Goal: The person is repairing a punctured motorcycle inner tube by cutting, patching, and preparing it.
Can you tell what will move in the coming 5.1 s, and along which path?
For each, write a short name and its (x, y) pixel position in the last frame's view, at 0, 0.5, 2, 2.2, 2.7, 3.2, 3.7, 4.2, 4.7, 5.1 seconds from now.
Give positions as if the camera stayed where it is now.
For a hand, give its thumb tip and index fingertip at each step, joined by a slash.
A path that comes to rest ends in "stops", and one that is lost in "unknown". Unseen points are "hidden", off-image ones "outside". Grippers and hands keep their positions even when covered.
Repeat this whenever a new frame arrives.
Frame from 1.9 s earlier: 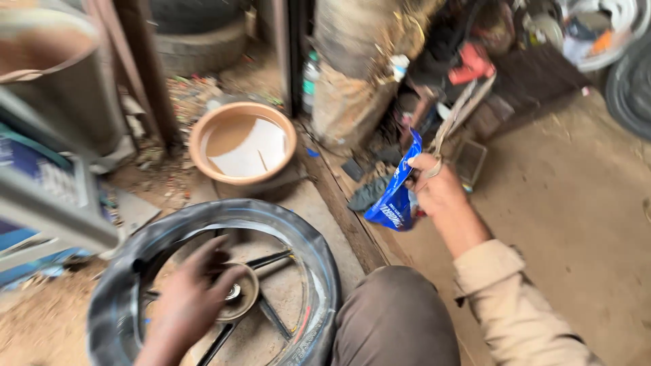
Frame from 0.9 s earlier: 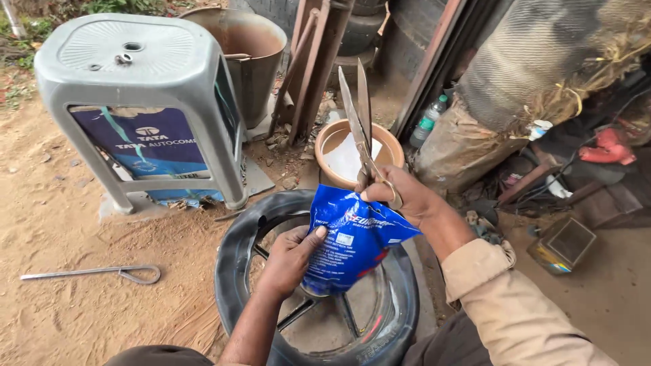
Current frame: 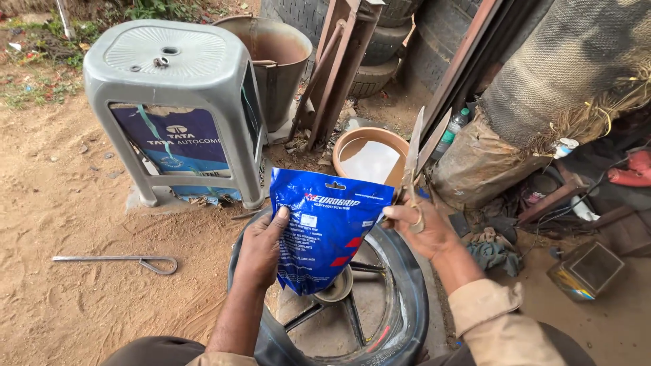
large metal scissors: (412, 171) (411, 168) (403, 192) (387, 198) (412, 172) (382, 194) (315, 302) (301, 293) (311, 271) (318, 269)
blue plastic Eurogrip pouch: (321, 228) (320, 232) (353, 225) (334, 211) (312, 224) (306, 222) (315, 243) (320, 244) stops
left hand: (285, 210)/(300, 212) (278, 210)/(294, 211) (352, 265)/(326, 229) (342, 249)/(328, 225) (278, 214)/(291, 211) (286, 223)/(291, 219) (286, 252)/(284, 254) (290, 257)/(290, 260) (295, 259)/(295, 261) (296, 260)/(295, 262)
right hand: (390, 209)/(382, 197) (384, 210)/(383, 202) (363, 224)/(367, 222) (351, 230)/(358, 228) (377, 208)/(385, 209) (364, 218)/(369, 237) (318, 311)/(318, 344) (300, 300)/(291, 338) (311, 275)/(295, 306) (316, 270)/(299, 298)

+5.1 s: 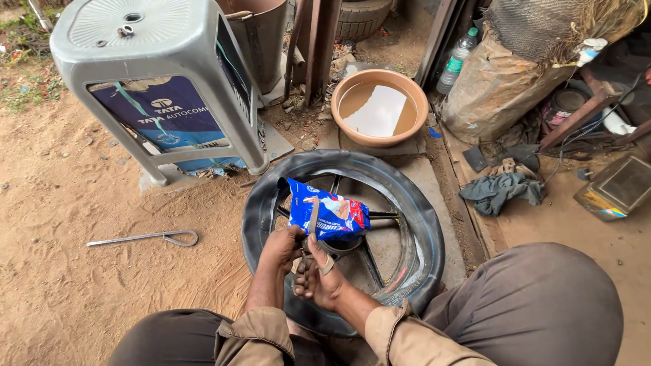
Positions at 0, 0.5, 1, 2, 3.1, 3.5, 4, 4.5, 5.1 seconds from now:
large metal scissors: (311, 237) (312, 241) (456, 191) (542, 189) (575, 238) stops
blue plastic Eurogrip pouch: (328, 213) (327, 217) (313, 219) (283, 229) (312, 249) (331, 244) (316, 251) (310, 252) (325, 283)
left hand: (300, 230)/(300, 233) (297, 232)/(299, 232) (277, 223)/(284, 221) (271, 249)/(264, 244) (311, 247)/(308, 235) (301, 249)/(303, 238) (288, 251)/(298, 234) (290, 247)/(296, 234) (327, 257)/(323, 251)
right hand: (314, 238)/(301, 266) (314, 241)/(303, 270) (445, 227)/(432, 227) (530, 210)/(532, 209) (316, 221)/(318, 223) (413, 150)/(415, 151) (363, 193)/(356, 188) (335, 246)/(337, 238) (350, 256)/(353, 251)

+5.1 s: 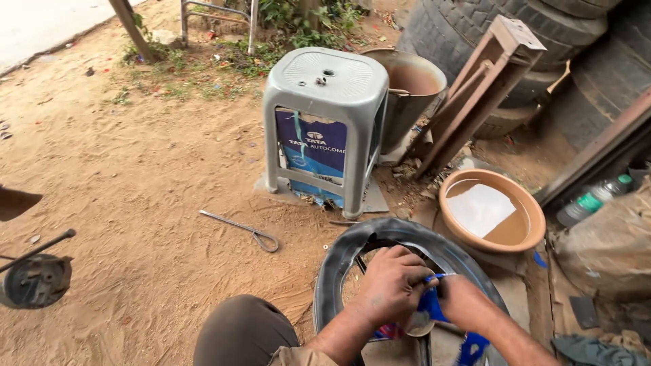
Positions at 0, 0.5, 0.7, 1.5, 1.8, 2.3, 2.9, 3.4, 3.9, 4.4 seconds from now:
blue plastic Eurogrip pouch: (422, 307) (432, 304) (442, 273) (376, 226) (415, 209) (479, 250) (452, 236) (560, 158) (557, 188) (557, 188)
folded black inner tube with blue stripes: hidden hidden hidden (471, 232) (456, 249) (412, 263) (369, 240) (350, 235) (380, 236) (399, 247)
left hand: (432, 285)/(429, 278) (441, 289)/(440, 276) (430, 272)/(418, 240) (337, 232)/(325, 208) (367, 239)/(373, 233) (408, 263)/(409, 253) (372, 232)/(373, 237) (348, 222)/(350, 231) (370, 225)/(378, 226) (382, 232)/(396, 231)
right hand: (431, 299)/(433, 295) (444, 300)/(442, 287) (465, 287)/(465, 267) (508, 238)/(498, 226) (496, 241)/(475, 230) (471, 235)/(459, 232) (485, 246)/(486, 246) (566, 214)/(581, 202) (490, 223)/(481, 217) (428, 247)/(429, 239)

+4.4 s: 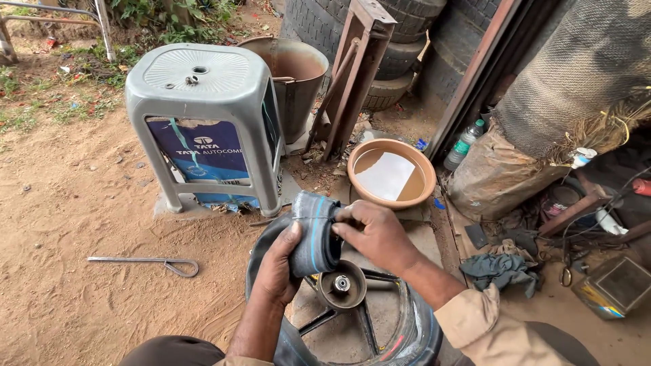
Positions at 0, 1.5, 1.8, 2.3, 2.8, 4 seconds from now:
folded black inner tube with blue stripes: (313, 234) (270, 230) (294, 229) (320, 235) (338, 226) (315, 230)
left hand: (293, 224)/(309, 219) (259, 216)/(263, 222) (275, 216)/(287, 213) (291, 226)/(311, 209) (278, 221)/(305, 210) (323, 198)/(307, 183)
right hand: (337, 226)/(337, 218) (400, 189)/(403, 180) (381, 193)/(377, 191) (346, 218)/(338, 224) (361, 199)/(352, 208) (344, 239)/(338, 188)

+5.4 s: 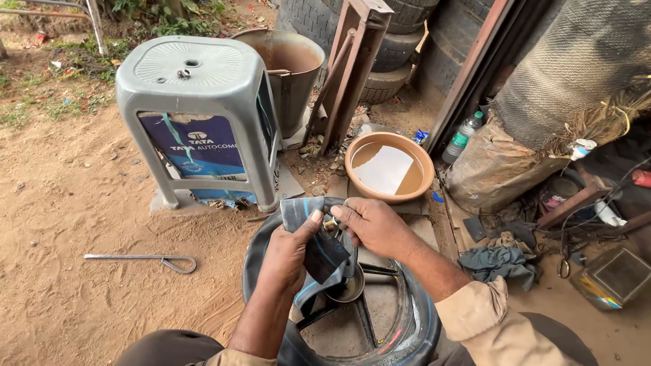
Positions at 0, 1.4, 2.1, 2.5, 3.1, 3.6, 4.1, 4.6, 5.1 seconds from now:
folded black inner tube with blue stripes: (317, 244) (326, 235) (320, 230) (296, 211) (308, 222) (314, 232) stops
left hand: (317, 215)/(322, 214) (325, 207)/(325, 204) (312, 200)/(313, 202) (287, 191)/(283, 188) (307, 200)/(301, 194) (319, 208)/(320, 205) (321, 217)/(323, 216) stops
right hand: (335, 210)/(346, 229) (342, 213)/(338, 208) (396, 296)/(395, 291) (391, 296)/(386, 292) (381, 237)/(383, 238) (337, 210)/(339, 226) (339, 221)/(334, 222) (339, 223)/(336, 221) (343, 223)/(341, 223)

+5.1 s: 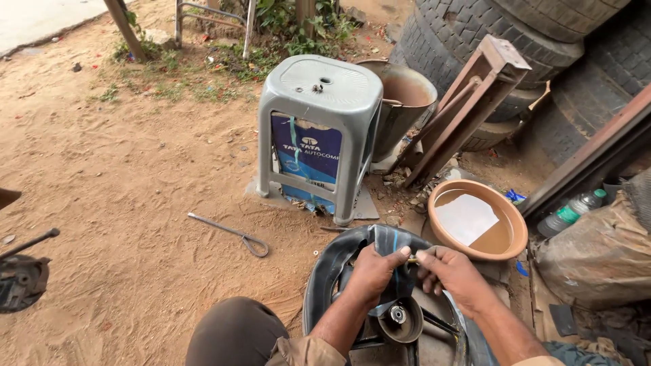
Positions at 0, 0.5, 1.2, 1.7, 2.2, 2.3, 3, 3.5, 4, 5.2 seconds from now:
folded black inner tube with blue stripes: (395, 264) (390, 261) (392, 260) (393, 266) (383, 260) (382, 261) (383, 260) (388, 261) (388, 262) (378, 263)
left hand: (408, 250)/(407, 248) (404, 248)/(402, 247) (404, 248)/(402, 249) (403, 250)/(400, 251) (398, 245)/(397, 243) (397, 244)/(395, 243) (395, 243)/(392, 242) (398, 240)/(399, 241) (397, 241)/(399, 244) (388, 240)/(381, 247)
right hand: (422, 260)/(419, 259) (421, 258)/(415, 257) (422, 258)/(416, 256) (423, 259)/(418, 256) (415, 257)/(411, 253) (414, 256)/(410, 252) (413, 250)/(409, 253) (404, 254)/(401, 258) (403, 260)/(401, 263) (464, 249)/(465, 254)

